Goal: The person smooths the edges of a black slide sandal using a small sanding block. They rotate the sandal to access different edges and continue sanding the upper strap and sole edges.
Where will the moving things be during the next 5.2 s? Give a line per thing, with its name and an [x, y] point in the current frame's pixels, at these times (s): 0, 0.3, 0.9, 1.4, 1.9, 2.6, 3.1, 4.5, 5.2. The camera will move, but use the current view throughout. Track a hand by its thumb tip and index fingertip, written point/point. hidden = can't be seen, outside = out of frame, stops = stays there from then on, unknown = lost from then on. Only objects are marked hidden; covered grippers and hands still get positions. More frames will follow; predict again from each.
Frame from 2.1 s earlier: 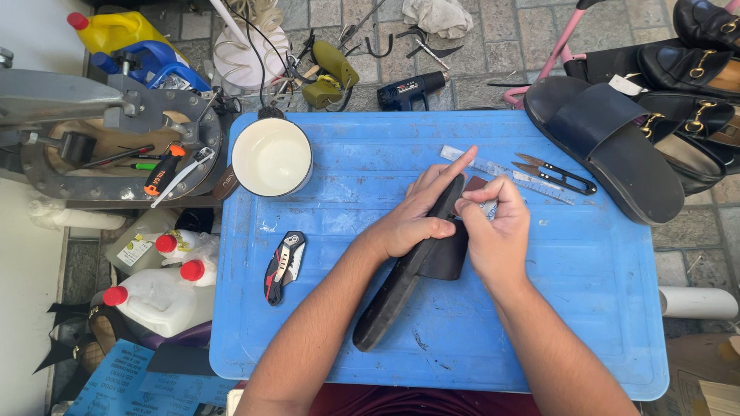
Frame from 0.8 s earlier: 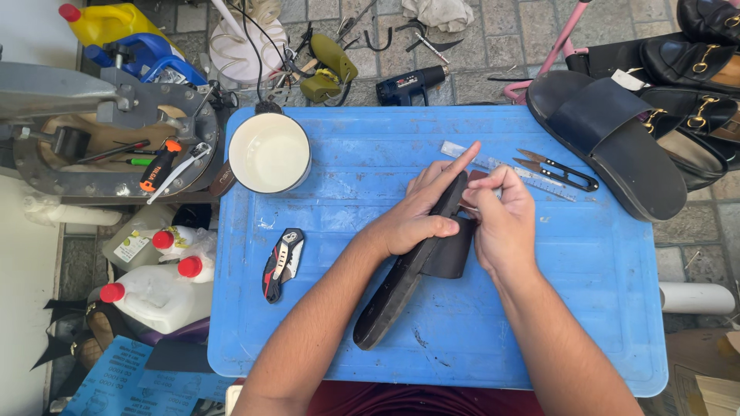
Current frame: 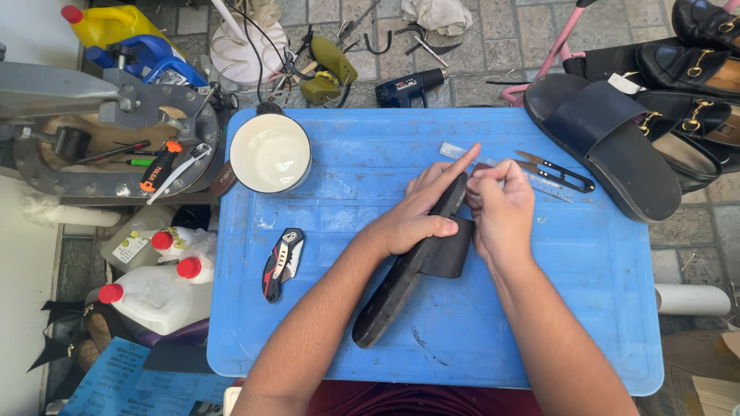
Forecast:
small reddish-brown sanding block: [481, 178] [484, 177] [484, 179] [480, 185] [484, 181] [481, 185] [479, 188] [487, 189] [481, 199]
left hand: [452, 239]/[473, 148] [453, 239]/[477, 149] [454, 240]/[477, 150] [455, 242]/[480, 150] [455, 242]/[479, 152] [456, 239]/[478, 149] [453, 238]/[479, 149] [446, 233]/[461, 166] [445, 234]/[462, 164]
right hand: [475, 181]/[489, 183] [476, 185]/[490, 187] [477, 183]/[489, 186] [476, 187]/[490, 188] [474, 185]/[490, 189] [481, 185]/[495, 189] [472, 192]/[488, 194] [472, 195]/[475, 179] [467, 198]/[468, 188]

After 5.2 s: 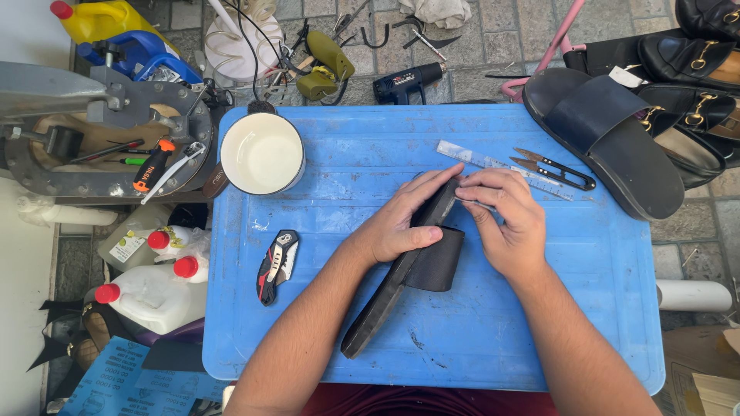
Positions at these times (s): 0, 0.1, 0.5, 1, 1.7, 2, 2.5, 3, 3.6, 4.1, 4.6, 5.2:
black slide sandal: [406, 265] [407, 264] [404, 266] [406, 265] [405, 267] [403, 266] [401, 267] [403, 265] [399, 268] [399, 268] [395, 266] [407, 281]
small reddish-brown sanding block: [476, 201] [480, 199] [475, 200] hidden hidden hidden hidden hidden hidden hidden hidden [472, 186]
left hand: [440, 239]/[457, 165] [441, 240]/[457, 165] [440, 241]/[458, 165] [438, 238]/[460, 164] [436, 240]/[458, 166] [434, 238]/[456, 165] [432, 238]/[457, 164] [433, 237]/[456, 164] [431, 238]/[455, 165] [431, 237]/[455, 164] [423, 232]/[452, 164] [445, 243]/[445, 180]
right hand: [462, 200]/[464, 190] [464, 196]/[466, 188] [458, 199]/[459, 189] [458, 196]/[459, 190] [459, 196]/[456, 187] [455, 198]/[453, 190] [458, 198]/[457, 188] [458, 194]/[456, 185] [453, 203]/[451, 194] [455, 198]/[453, 188] [457, 201]/[458, 194] [467, 219]/[470, 173]

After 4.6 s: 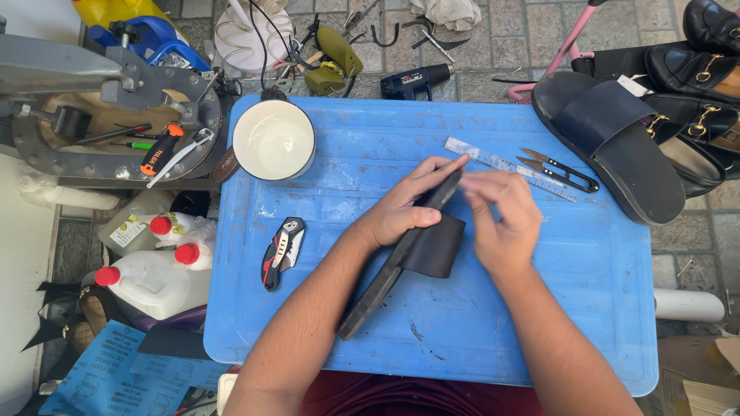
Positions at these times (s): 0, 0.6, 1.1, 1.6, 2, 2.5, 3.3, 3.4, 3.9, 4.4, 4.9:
black slide sandal: [404, 254] [414, 270] [410, 268] stops
small reddish-brown sanding block: hidden [483, 181] [470, 191] [470, 192] hidden hidden hidden hidden hidden hidden hidden
left hand: [434, 221]/[464, 157] [455, 233]/[456, 172] [446, 230]/[452, 175] [442, 228]/[450, 175] [442, 230]/[451, 177] [437, 225]/[449, 177] stops
right hand: [468, 193]/[469, 186] [476, 212]/[481, 168] [464, 191]/[467, 181] [460, 194]/[464, 184] [463, 194]/[461, 186] [461, 197]/[460, 188] [457, 205]/[453, 196] [462, 198]/[458, 186] [463, 202]/[457, 190] [457, 204]/[451, 194] [462, 193]/[460, 184]

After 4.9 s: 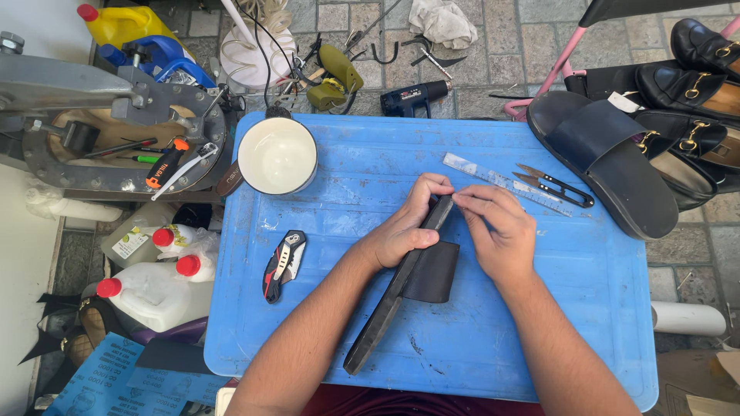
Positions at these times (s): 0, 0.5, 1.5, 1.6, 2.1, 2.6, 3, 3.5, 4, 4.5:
black slide sandal: [405, 280] [402, 279] [398, 251] [398, 250] [393, 249] [402, 249] stops
small reddish-brown sanding block: hidden hidden [495, 199] [490, 196] [491, 195] [471, 180] [473, 183] stops
left hand: [434, 237]/[447, 190] [431, 236]/[446, 190] [442, 208]/[430, 179] [435, 194]/[421, 178] [410, 276]/[418, 192] [410, 238]/[425, 191] [410, 238]/[425, 194] [414, 243]/[427, 198] stops
right hand: [460, 207]/[457, 198] [453, 216]/[450, 209] [479, 197]/[481, 180] [476, 197]/[480, 182] [474, 194]/[479, 183] [459, 178]/[459, 171] [463, 181]/[462, 174] stops

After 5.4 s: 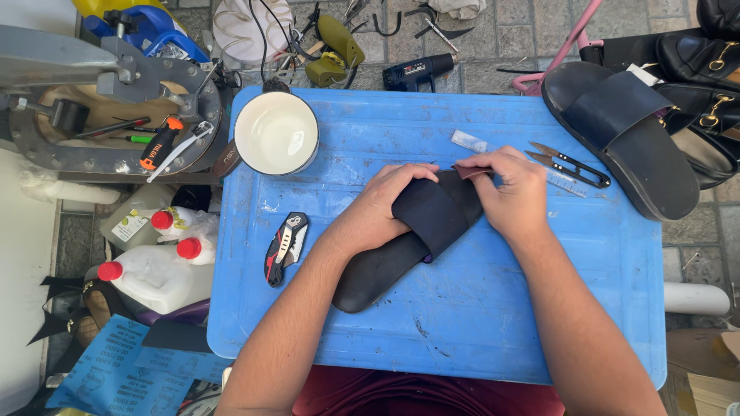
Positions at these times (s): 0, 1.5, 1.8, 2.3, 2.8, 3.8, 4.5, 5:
black slide sandal: [408, 238] [428, 242] [429, 250] [420, 254] stops
small reddish-brown sanding block: [475, 172] [502, 174] [496, 181] [496, 176] [495, 179] hidden hidden hidden
left hand: [422, 225]/[434, 180] [439, 248]/[448, 173] [447, 274]/[445, 163] [456, 214]/[471, 152] [453, 203]/[471, 144] stops
right hand: [472, 170]/[464, 160] [492, 175]/[500, 165] [479, 182]/[487, 174] [484, 174]/[489, 164] [478, 176]/[481, 168] [481, 179]/[479, 175] stops

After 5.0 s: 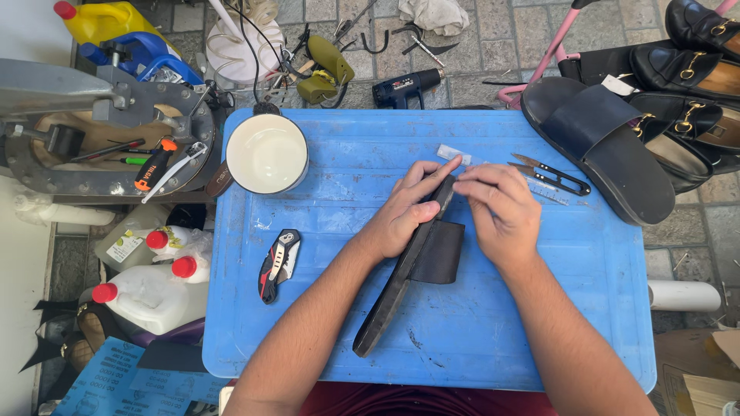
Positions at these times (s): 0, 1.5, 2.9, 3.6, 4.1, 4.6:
small reddish-brown sanding block: hidden hidden hidden [478, 185] [486, 183] [493, 182]
right hand: [464, 191]/[458, 187] [455, 207]/[446, 202] [457, 199]/[452, 194] [457, 197]/[452, 192] [457, 208]/[447, 203] [476, 178]/[473, 173]

